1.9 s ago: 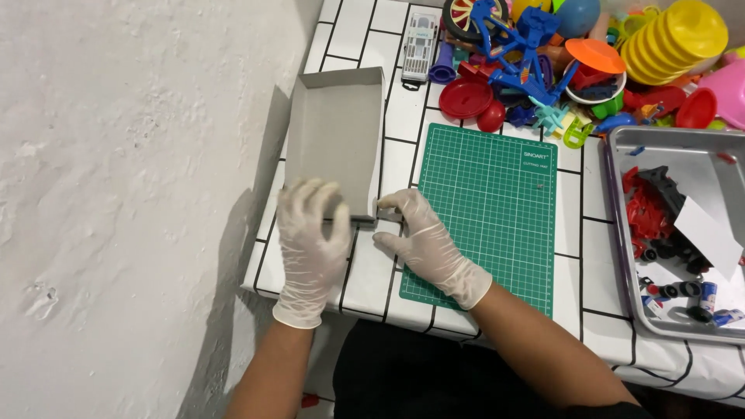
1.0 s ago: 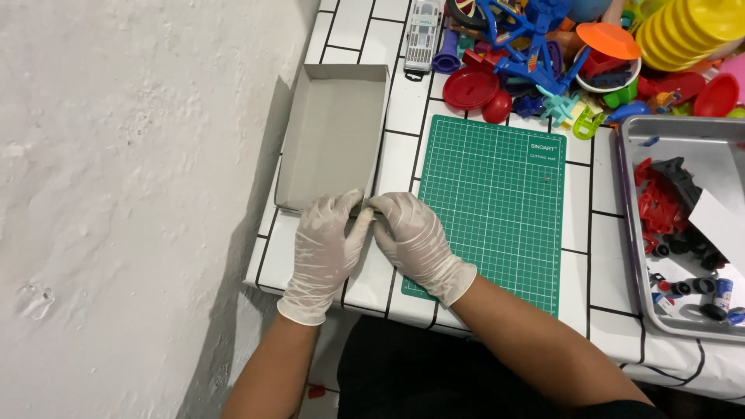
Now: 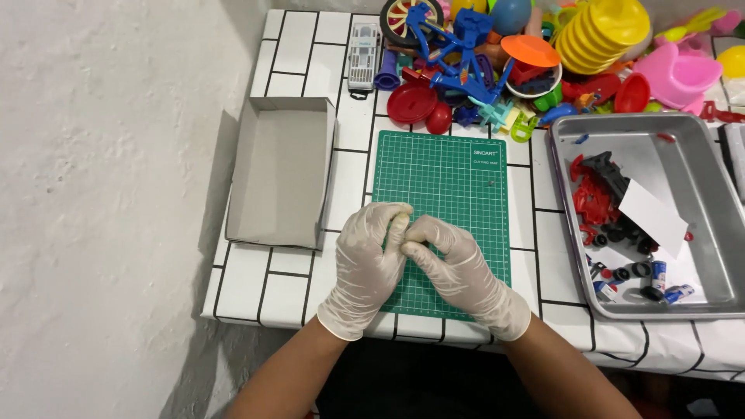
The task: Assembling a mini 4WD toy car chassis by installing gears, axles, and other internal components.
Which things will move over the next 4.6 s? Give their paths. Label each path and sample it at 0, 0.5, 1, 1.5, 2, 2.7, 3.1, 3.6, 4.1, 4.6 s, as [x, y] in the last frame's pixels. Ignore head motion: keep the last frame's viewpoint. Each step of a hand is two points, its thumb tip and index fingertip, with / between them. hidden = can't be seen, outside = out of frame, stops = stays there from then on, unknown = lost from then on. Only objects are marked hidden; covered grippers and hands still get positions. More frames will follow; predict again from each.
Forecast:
black toy car chassis: [615, 196] [615, 196] [615, 196] [615, 196] [615, 196] [615, 196] [616, 177] [677, 126] [458, 194] [457, 209]
left hand: [405, 213]/[408, 216] [433, 216]/[451, 205] [437, 153]/[443, 153] [440, 175]/[430, 150] [439, 182]/[431, 152] [439, 177]/[430, 149] [442, 177]/[430, 148] [450, 172]/[449, 137] [441, 175]/[435, 151] [454, 187]/[451, 159]
right hand: [401, 243]/[402, 251] [422, 248]/[422, 261] [600, 224]/[618, 184] [510, 199]/[515, 172] [565, 198]/[566, 195] [623, 178]/[640, 145] [611, 189]/[624, 148] [675, 145]/[690, 98] [473, 189]/[484, 161] [498, 218]/[505, 183]

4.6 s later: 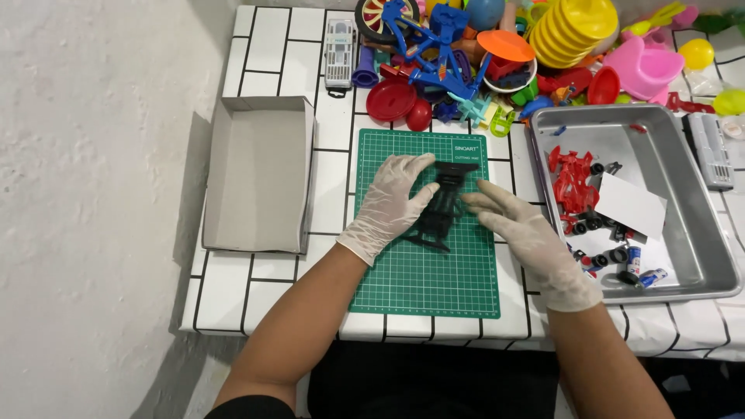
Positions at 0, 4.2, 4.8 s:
left hand: [436, 185]/[432, 157] [413, 166]/[416, 159] [410, 157]/[413, 153]

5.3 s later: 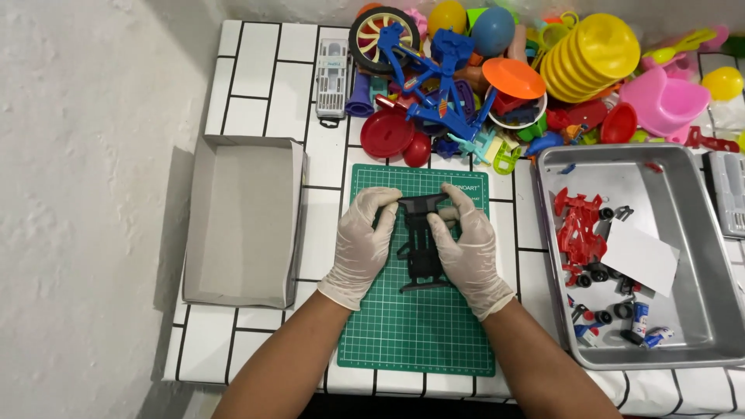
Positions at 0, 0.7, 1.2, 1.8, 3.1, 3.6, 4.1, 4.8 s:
red toy car body shell: [581, 233] [581, 233] [581, 233] [581, 233] [581, 233] [579, 226] [622, 220] [613, 193]
left hand: [395, 202]/[400, 199] [409, 213]/[404, 183] [419, 221]/[415, 199] stops
right hand: [430, 217]/[443, 186] [445, 222]/[463, 183] [445, 219]/[467, 180] [441, 219]/[461, 180] [591, 270]/[593, 246] [595, 260]/[593, 251] [649, 252]/[641, 239] [635, 220]/[634, 221]

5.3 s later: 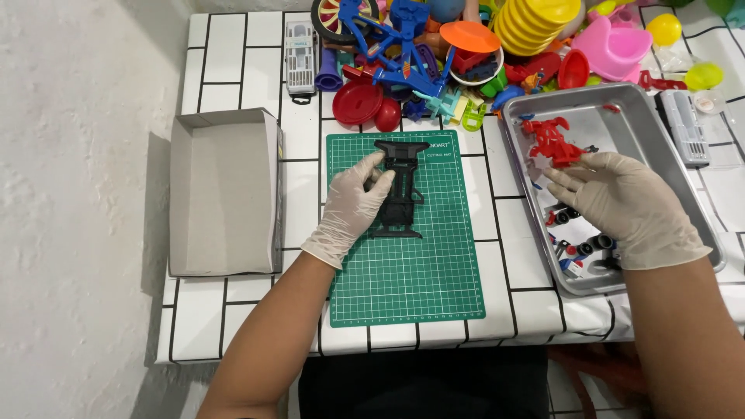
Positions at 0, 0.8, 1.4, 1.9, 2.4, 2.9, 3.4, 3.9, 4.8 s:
red toy car body shell: [552, 141] [548, 177] stops
white-backed sticker sheet: hidden [610, 189] [644, 168] [608, 143] stops
left hand: [390, 175]/[383, 154] [389, 175]/[382, 155] [390, 175]/[382, 155] [390, 175]/[382, 154] [391, 176]/[382, 153] [390, 177]/[382, 155] [391, 177]/[383, 156] [394, 174]/[391, 160] [398, 179]/[401, 167]
right hand: [583, 162]/[587, 159] [605, 220]/[617, 176] [665, 164]/[660, 158] [657, 141]/[674, 122] [616, 207]/[615, 209] [635, 203]/[626, 198] [624, 212]/[615, 212] [595, 203]/[592, 197] [605, 215]/[598, 217]

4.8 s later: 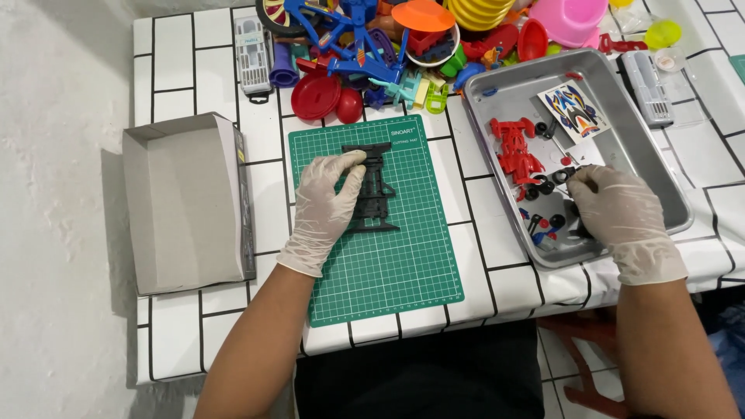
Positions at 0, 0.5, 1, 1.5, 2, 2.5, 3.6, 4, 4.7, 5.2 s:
small black toy wheel: [556, 221] [556, 221] [556, 221] [556, 221] [556, 221] [563, 203] [433, 185] [382, 177] stops
left hand: [362, 170]/[365, 157] [361, 169]/[364, 157] [360, 170]/[364, 158] [360, 170]/[364, 158] [361, 171]/[365, 158] [364, 172]/[366, 156] [385, 179]/[383, 169] [377, 169]/[371, 157] [380, 175]/[375, 166] [391, 189]/[378, 168]
right hand: [574, 184]/[570, 186] [568, 180]/[561, 160] [552, 196]/[545, 173] [545, 191]/[546, 159] [573, 200]/[568, 189] [560, 210]/[555, 201] [390, 188]/[379, 165] [381, 186]/[385, 164] [378, 186]/[386, 166] [380, 192]/[387, 170]

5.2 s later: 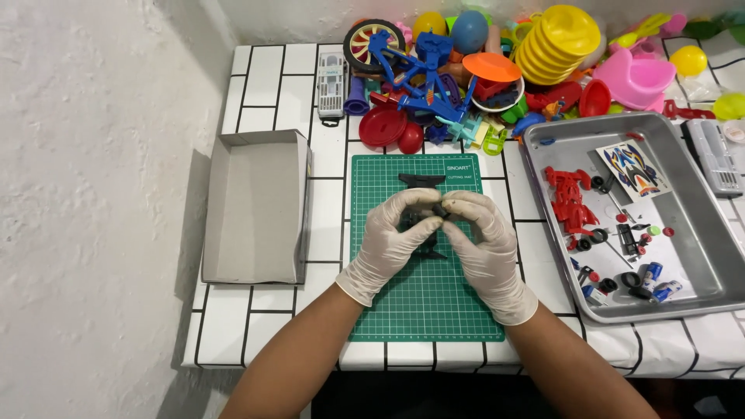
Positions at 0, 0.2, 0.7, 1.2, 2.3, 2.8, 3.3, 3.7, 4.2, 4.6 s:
small black toy wheel: [441, 211] [442, 210] [442, 213] [441, 212] [461, 206] stops
small black toy wheel: [598, 235] [598, 235] [598, 235] [598, 235] [598, 235] [598, 235] [598, 235] [625, 237] [664, 239] [648, 226]
small black toy tire: [584, 244] [584, 244] [584, 244] [584, 244] [584, 244] [584, 244] [584, 244] [584, 237] [584, 226] [584, 215]
left hand: [448, 220]/[438, 198] [450, 222]/[443, 196] [449, 219]/[443, 196] [446, 216]/[443, 200] [434, 208]/[432, 189] [433, 223]/[433, 200] [555, 252]/[552, 237] [589, 233]/[591, 233] [587, 233]/[589, 237] [582, 227]/[595, 209]
right hand: [436, 221]/[447, 202] [440, 223]/[450, 199] [442, 220]/[446, 203] [443, 218]/[445, 207] [458, 211]/[463, 201] [473, 240]/[476, 220] [599, 253]/[603, 232] [600, 247]/[605, 237] [663, 248]/[667, 242] [638, 241]/[666, 204]

